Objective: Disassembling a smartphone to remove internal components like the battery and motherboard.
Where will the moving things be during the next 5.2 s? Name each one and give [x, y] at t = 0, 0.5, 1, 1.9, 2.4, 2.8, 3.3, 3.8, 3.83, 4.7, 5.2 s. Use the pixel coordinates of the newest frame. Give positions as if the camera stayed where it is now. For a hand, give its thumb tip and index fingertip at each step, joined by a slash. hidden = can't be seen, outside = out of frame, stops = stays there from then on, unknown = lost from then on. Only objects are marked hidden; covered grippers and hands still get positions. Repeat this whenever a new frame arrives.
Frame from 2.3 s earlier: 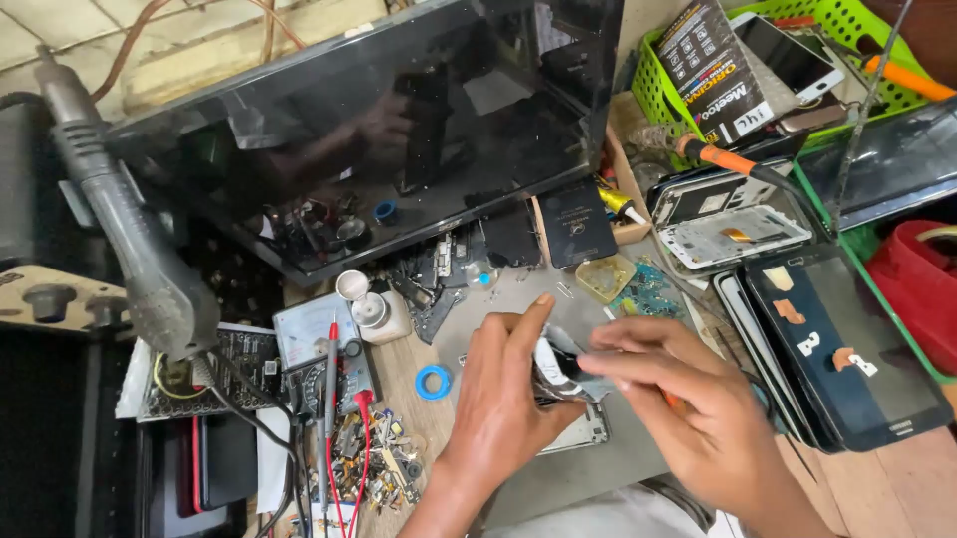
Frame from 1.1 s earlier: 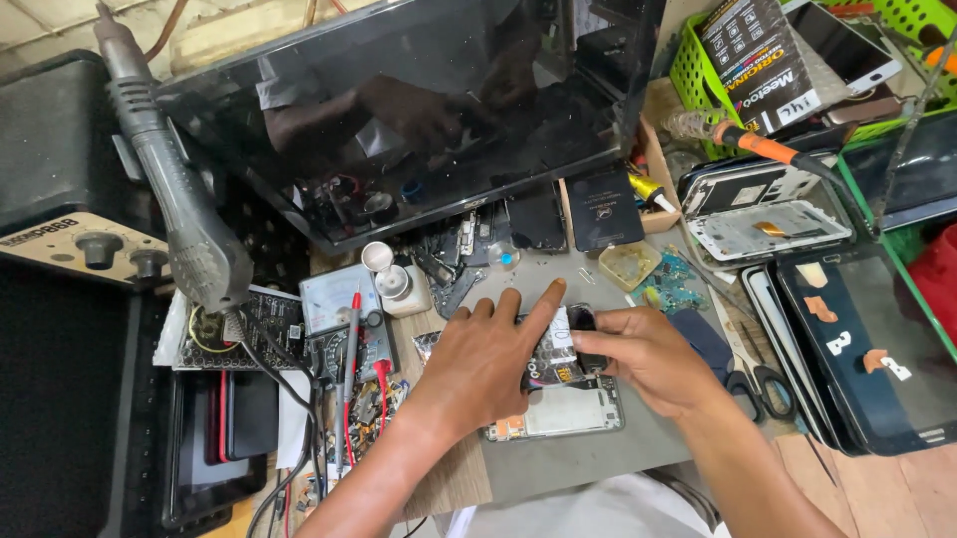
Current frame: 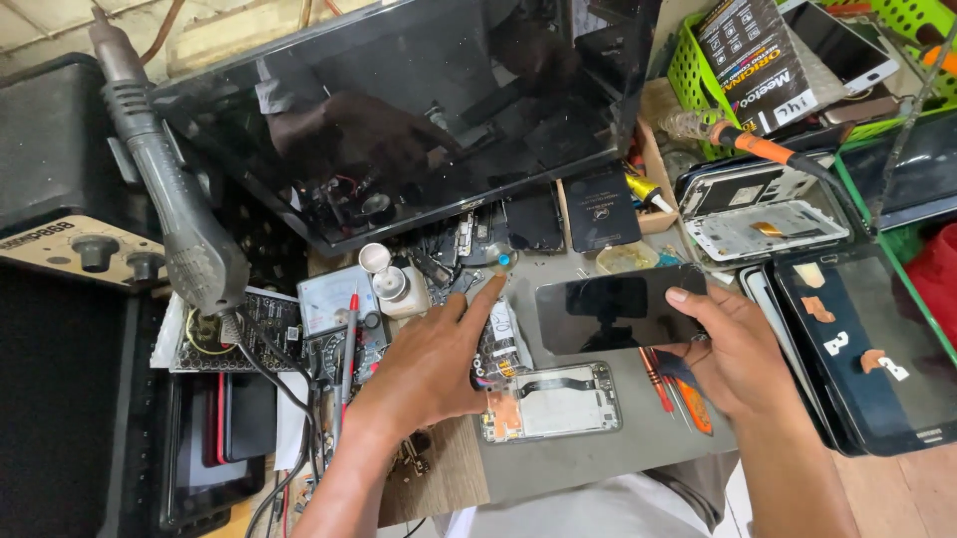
black Meetoo bubble-wrap pouch: [493, 347] [420, 329] [428, 336] [501, 420] [549, 356] [476, 338] [416, 352] [420, 364] [421, 367] [470, 428] [419, 420]
blue phone back cover with dark inner side: hidden [539, 332] [551, 336] [534, 333] [539, 332] [543, 331] [528, 324] [537, 304] [537, 316] [552, 372] [483, 339]
phone display panel with silver back and flex cable: [619, 309] [540, 339] [551, 343] hidden hidden hidden [511, 346] stops
left hand: [496, 400]/[501, 271] [448, 380]/[420, 235] [456, 395]/[427, 246] [481, 438]/[518, 318] [517, 376]/[580, 277] [498, 401]/[482, 246] [443, 405]/[417, 262] [453, 420]/[422, 279] [451, 423]/[424, 282] [468, 484]/[508, 385] [441, 464]/[471, 363]
right hand: [674, 295]/[657, 286] [602, 334]/[574, 334] [621, 326]/[583, 334] [591, 336]/[558, 322] [592, 375]/[602, 373] [569, 338]/[559, 309] [557, 323]/[552, 306] [575, 314]/[576, 301] [573, 324]/[572, 313] [590, 365]/[576, 376] [540, 355]/[538, 320]

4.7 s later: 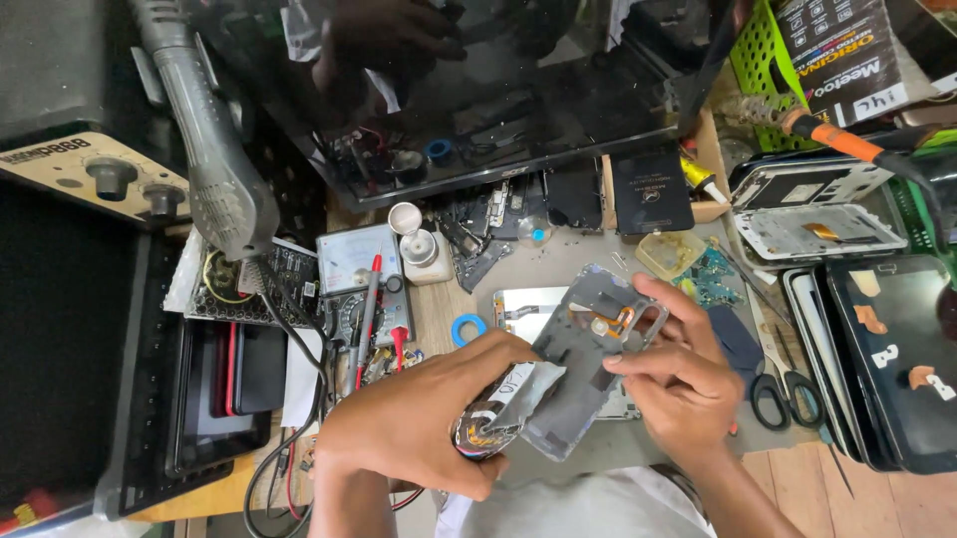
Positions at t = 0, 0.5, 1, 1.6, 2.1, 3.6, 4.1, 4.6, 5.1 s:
black Meetoo bubble-wrap pouch: [502, 409] [453, 396] [388, 405] [382, 403] [399, 404] [482, 407] [407, 375] [402, 384] [518, 397]
blue phone back cover with dark inner side: [589, 359] [530, 318] [462, 299] [460, 297] [474, 302] [560, 341] [576, 294] [555, 302] [602, 270]
phone display panel with silver back and flex cable: [529, 311] [529, 311] [559, 319] [571, 286] [566, 249] [570, 206] stops
left hand: [499, 467]/[543, 368] [473, 445]/[514, 342] [414, 448]/[451, 331] [403, 455]/[444, 330] [417, 452]/[461, 335] [480, 464]/[543, 364] [442, 413]/[460, 309] [435, 421]/[455, 313] [475, 419]/[531, 305]
right hand: [626, 355]/[614, 365] [567, 339]/[568, 302] [572, 339]/[545, 291] [592, 276]/[572, 245] [596, 273]/[596, 241] [597, 289]/[578, 259] [621, 309]/[639, 264] [579, 322]/[612, 260] [629, 406]/[618, 371]

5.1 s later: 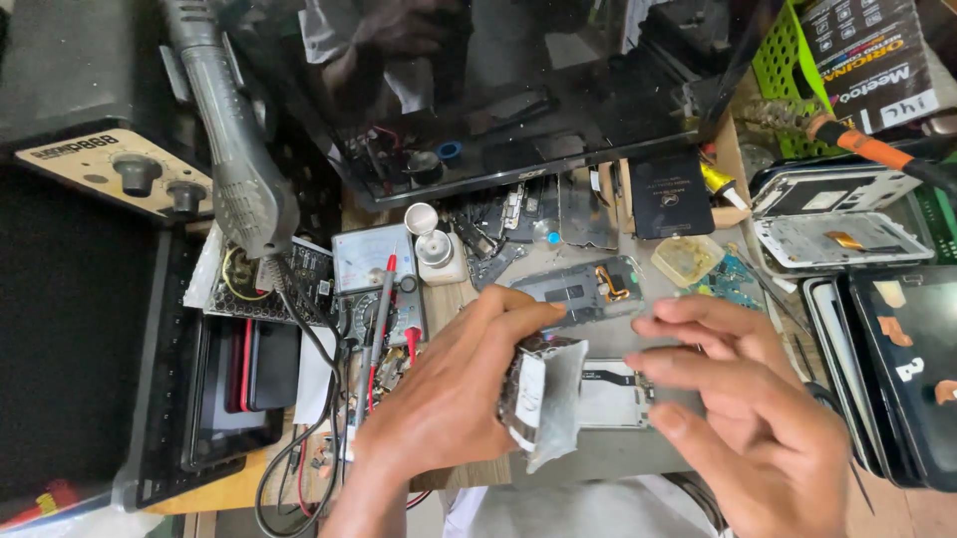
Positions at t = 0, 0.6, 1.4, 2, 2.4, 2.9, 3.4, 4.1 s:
black Meetoo bubble-wrap pouch: [541, 398] [607, 319] [574, 320] [581, 314] [562, 308] [542, 313] [524, 315] [525, 313]
flat silver-grey phone battery: hidden hidden hidden hidden [618, 299] [605, 293] [615, 287] [615, 280]
left hand: [496, 418]/[556, 305] [575, 363]/[605, 254] [528, 356]/[565, 275] [526, 358]/[561, 279] [511, 363]/[540, 277] [495, 367]/[528, 276] [479, 368]/[508, 283] [482, 376]/[512, 271]
right hand: [660, 409]/[650, 373] [611, 346]/[603, 328] [578, 316]/[583, 310] [572, 308]/[573, 312] [602, 303]/[595, 301] [619, 292]/[613, 295] [659, 282]/[654, 283] [641, 299]/[637, 287]

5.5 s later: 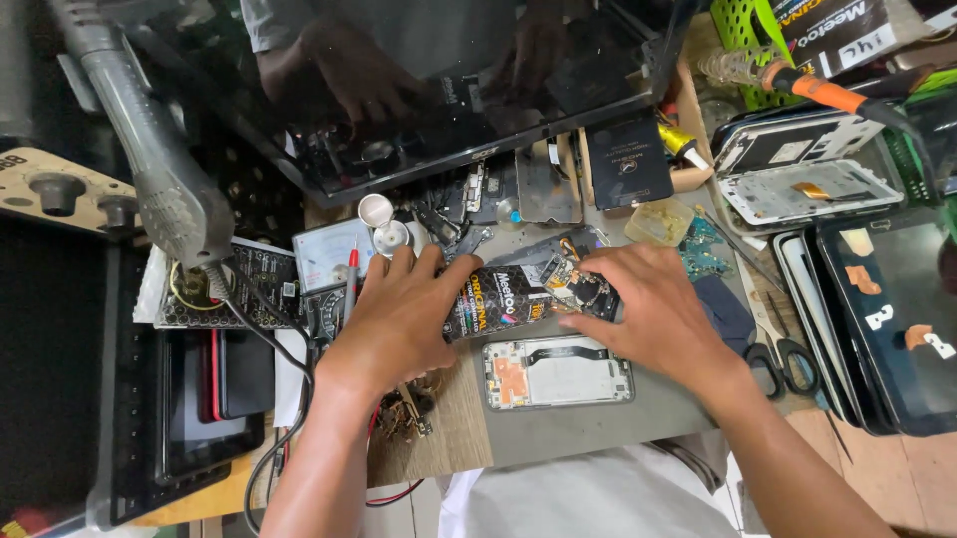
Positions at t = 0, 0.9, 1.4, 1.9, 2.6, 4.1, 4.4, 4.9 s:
black Meetoo bubble-wrap pouch: [490, 299] [497, 291] [520, 291] [541, 298] [494, 269] [505, 280] [509, 281] [478, 277]
phone motherboard: [574, 281] [600, 285] [602, 287] [590, 293] [565, 289] [565, 289] [565, 289] [575, 284]
left hand: [438, 360]/[470, 270] [426, 319]/[478, 258] [458, 316]/[505, 263] [498, 327]/[532, 256] [523, 351]/[433, 194] [536, 312]/[524, 222] [544, 302]/[525, 224] [514, 294]/[491, 215]
right hand: [569, 317]/[577, 271] [613, 313]/[608, 265] [626, 318]/[613, 275] [562, 334]/[566, 262] [518, 317]/[525, 239] [582, 298]/[506, 286] [565, 313]/[492, 297] [577, 312]/[569, 251]

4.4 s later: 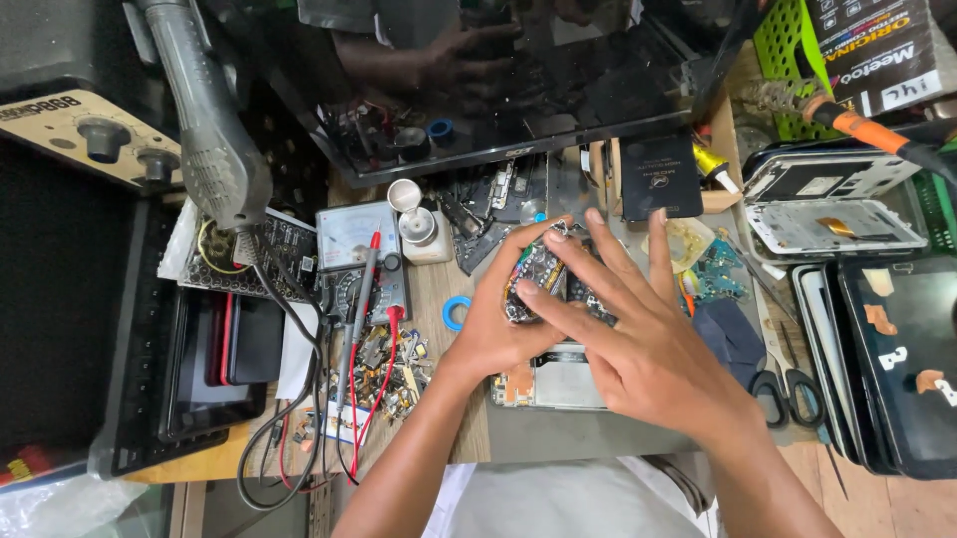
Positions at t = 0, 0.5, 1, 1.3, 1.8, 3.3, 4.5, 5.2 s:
black Meetoo bubble-wrap pouch: [538, 278] [509, 270] [493, 262] [470, 261] [476, 305] [564, 360] [567, 227] [521, 226]
phone motherboard: [592, 296] [596, 289] [601, 294] [604, 293] [616, 297] [597, 309] stops
left hand: [570, 303]/[562, 224] [544, 291]/[528, 211] [456, 260]/[471, 186] [355, 283]/[391, 184] [352, 250]/[466, 238] [459, 258]/[581, 283] [535, 327]/[524, 291] [538, 326]/[534, 320]
right hand: [590, 316]/[524, 292] [595, 318]/[594, 257] [593, 327]/[591, 269] [600, 329]/[591, 265] [599, 325]/[596, 271] [604, 285]/[562, 284] [605, 310]/[597, 306] [628, 308]/[623, 304]

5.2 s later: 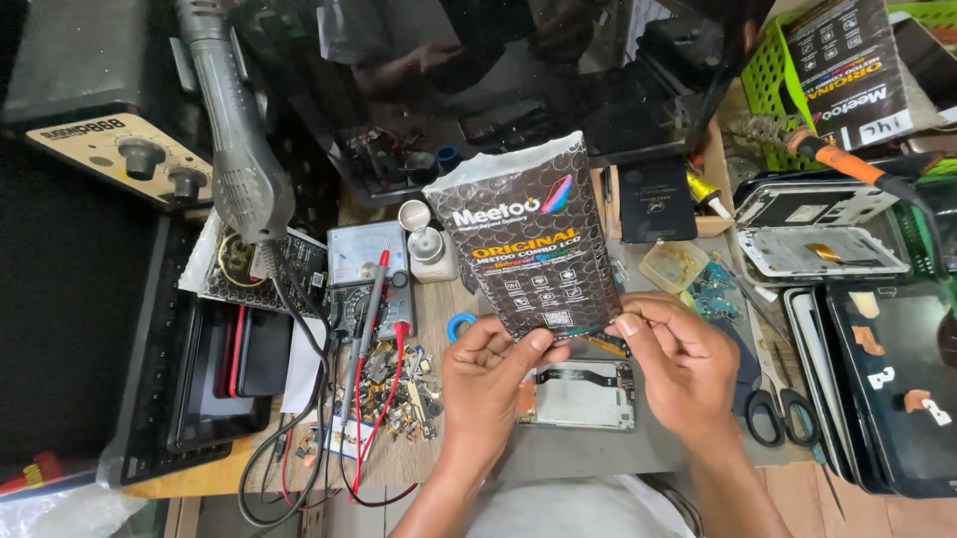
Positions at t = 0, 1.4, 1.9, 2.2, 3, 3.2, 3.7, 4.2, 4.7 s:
black Meetoo bubble-wrap pouch: [526, 242] [620, 296] [553, 373] [555, 389] [546, 399] [555, 392] [490, 300] [583, 262] [567, 258]
left hand: [543, 337]/[539, 332] [516, 335]/[520, 323] [477, 287]/[538, 298] [470, 290]/[535, 298] [467, 294]/[536, 310] [460, 292]/[528, 310] [509, 282]/[431, 230] [629, 301]/[579, 173] [623, 295]/[564, 181]
right hand: [628, 321]/[623, 318] [628, 336]/[642, 327] [589, 386]/[616, 307] [619, 481]/[657, 439] [637, 449]/[662, 389] [651, 442]/[672, 385] [653, 341]/[672, 295] [670, 288]/[599, 251] [645, 287]/[621, 221]

